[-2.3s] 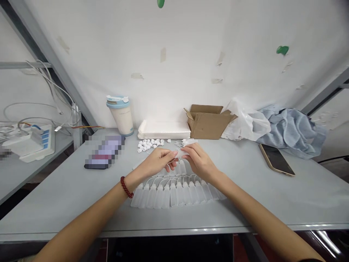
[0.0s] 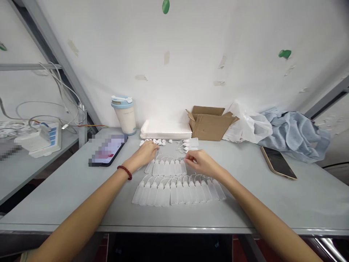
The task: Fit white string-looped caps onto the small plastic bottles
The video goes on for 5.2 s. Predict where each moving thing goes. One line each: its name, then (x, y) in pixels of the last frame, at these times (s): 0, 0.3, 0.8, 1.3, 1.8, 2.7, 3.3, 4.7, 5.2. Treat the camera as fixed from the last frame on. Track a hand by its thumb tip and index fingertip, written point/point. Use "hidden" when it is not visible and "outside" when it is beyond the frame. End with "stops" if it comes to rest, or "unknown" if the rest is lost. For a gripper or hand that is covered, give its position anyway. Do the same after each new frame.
small translucent plastic bottle: (183, 167) (184, 168) (185, 155) (182, 156) (182, 155) (181, 155) (180, 157) (181, 156) (184, 155)
small white cap: hidden (157, 149) (166, 146) (176, 149) (175, 149) (175, 149) (174, 151) (175, 151) (179, 153)
left hand: (155, 149)/(160, 153) (155, 150)/(158, 154) (168, 147)/(169, 146) (178, 149)/(177, 147) (177, 149)/(175, 147) (177, 150)/(176, 148) (178, 151)/(178, 154) (179, 151)/(178, 154) (181, 151)/(178, 165)
right hand: (186, 160)/(188, 163) (184, 166)/(190, 170) (184, 158)/(191, 161) (180, 161)/(185, 162) (181, 159)/(185, 160) (180, 160)/(186, 164) (179, 161)/(185, 166) (180, 157)/(180, 164) (187, 155)/(183, 154)

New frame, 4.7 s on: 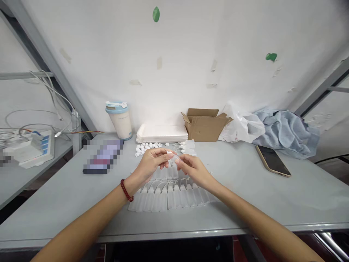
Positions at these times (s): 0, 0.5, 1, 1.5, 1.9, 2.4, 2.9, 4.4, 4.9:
small translucent plastic bottle: (177, 159) (180, 158) (181, 159) (178, 158) (179, 160) (182, 165) (190, 150) (186, 153) (190, 155)
small white cap: (171, 154) (175, 157) (175, 160) (173, 157) (174, 160) (176, 164) (183, 150) (179, 153) (184, 155)
left hand: (174, 154)/(174, 157) (177, 154)/(174, 168) (177, 162)/(175, 164) (176, 154)/(174, 169) (178, 158)/(172, 174) (179, 166)/(171, 177) (147, 146)/(150, 147) (161, 148)/(160, 152) (134, 154)/(136, 154)
right hand: (175, 160)/(177, 167) (183, 158)/(179, 157) (183, 150)/(185, 163) (180, 161)/(178, 156) (182, 158)/(179, 165) (181, 159)/(187, 171) (188, 150)/(187, 149) (185, 154)/(185, 152) (189, 152)/(189, 150)

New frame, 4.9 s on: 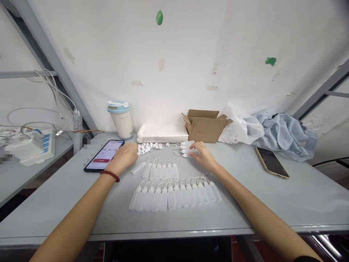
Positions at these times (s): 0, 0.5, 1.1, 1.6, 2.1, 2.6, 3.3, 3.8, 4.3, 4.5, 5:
small translucent plastic bottle: (175, 171) (175, 171) (176, 171) (176, 164) (177, 163) (181, 157) stops
small white cap: hidden hidden (154, 151) (167, 155) (173, 157) (174, 153) (174, 156) stops
left hand: (135, 154)/(137, 153) (142, 156)/(142, 156) (155, 152)/(157, 150) (171, 155)/(169, 154) (174, 159)/(173, 156) (173, 155)/(169, 149) (175, 154)/(172, 156) (177, 158)/(174, 162) (177, 161)/(177, 161) (176, 156)/(175, 161) (176, 159)/(173, 168)
right hand: (189, 153)/(190, 151) (181, 161)/(180, 160) (177, 173)/(174, 175) (177, 169)/(174, 171) (181, 171)/(173, 175) (183, 155)/(180, 157) stops

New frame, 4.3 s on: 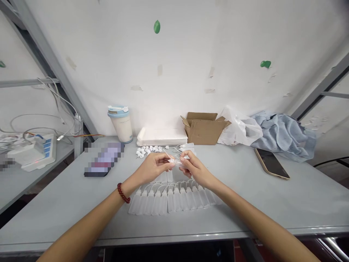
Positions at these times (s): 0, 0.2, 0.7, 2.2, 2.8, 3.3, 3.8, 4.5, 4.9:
small translucent plastic bottle: (180, 160) (179, 158) (181, 159) (181, 165) (179, 160) (188, 160) (190, 157) (190, 157) hidden
small translucent plastic bottle: (170, 176) (170, 176) (170, 176) (170, 176) (170, 176) (170, 176) (170, 176) (170, 172) (176, 159)
small white cap: (172, 161) (172, 159) (173, 160) (175, 165) (173, 160) (182, 160) (183, 156) (183, 156) hidden
small white cap: hidden hidden hidden hidden hidden hidden hidden (157, 152) (165, 157)
left hand: (176, 164)/(176, 164) (174, 159)/(174, 164) (175, 162)/(172, 171) (176, 166)/(174, 173) (156, 154)/(160, 153) (150, 154)/(156, 155) (149, 155)/(154, 154) (157, 154)/(160, 152) (164, 155)/(167, 154)
right hand: (181, 156)/(182, 160) (180, 160)/(180, 157) (181, 159)/(181, 159) (181, 156)/(192, 166) (183, 161)/(178, 159) (191, 162)/(187, 159) (180, 168)/(173, 165) (177, 172)/(172, 173) (179, 163)/(181, 163)

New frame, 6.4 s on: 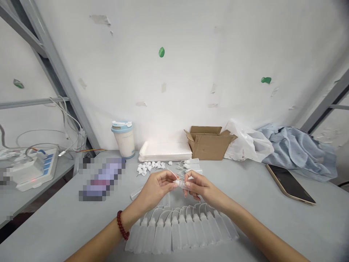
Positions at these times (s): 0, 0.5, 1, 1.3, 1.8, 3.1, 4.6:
small translucent plastic bottle: (184, 183) (185, 184) (184, 184) (186, 186) (186, 188) (185, 188) (193, 171)
small white cap: (177, 183) (178, 184) (178, 183) (179, 186) (179, 186) (180, 188) (187, 171)
left hand: (181, 185)/(179, 181) (181, 187)/(181, 186) (182, 188)/(180, 192) (181, 188)/(180, 193) (180, 187)/(179, 195) (180, 185)/(175, 200) (173, 179)/(171, 184)
right hand: (185, 182)/(187, 184) (185, 181)/(187, 184) (186, 182)/(187, 185) (185, 183)/(188, 186) (185, 182)/(188, 187) (183, 182)/(187, 194) (190, 172)/(191, 176)

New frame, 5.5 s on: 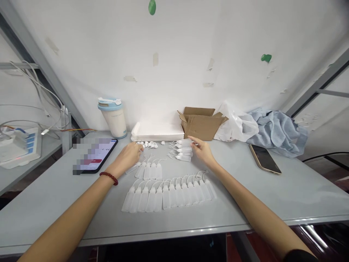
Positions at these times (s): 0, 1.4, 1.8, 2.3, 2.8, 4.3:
small translucent plastic bottle: (211, 191) (217, 187) (218, 187) (199, 153) (180, 155) (178, 160)
small white cap: hidden (136, 152) (137, 152) (164, 156) (170, 155) (171, 158)
left hand: (138, 151)/(142, 151) (134, 153)/(139, 152) (133, 154)/(138, 153) (166, 156)/(167, 155) (171, 153)/(173, 154) (174, 158)/(172, 163)
right hand: (192, 144)/(187, 138) (211, 182)/(216, 181) (217, 188)/(220, 183) (193, 154)/(196, 158) (178, 160)/(170, 161) (178, 160)/(175, 159)

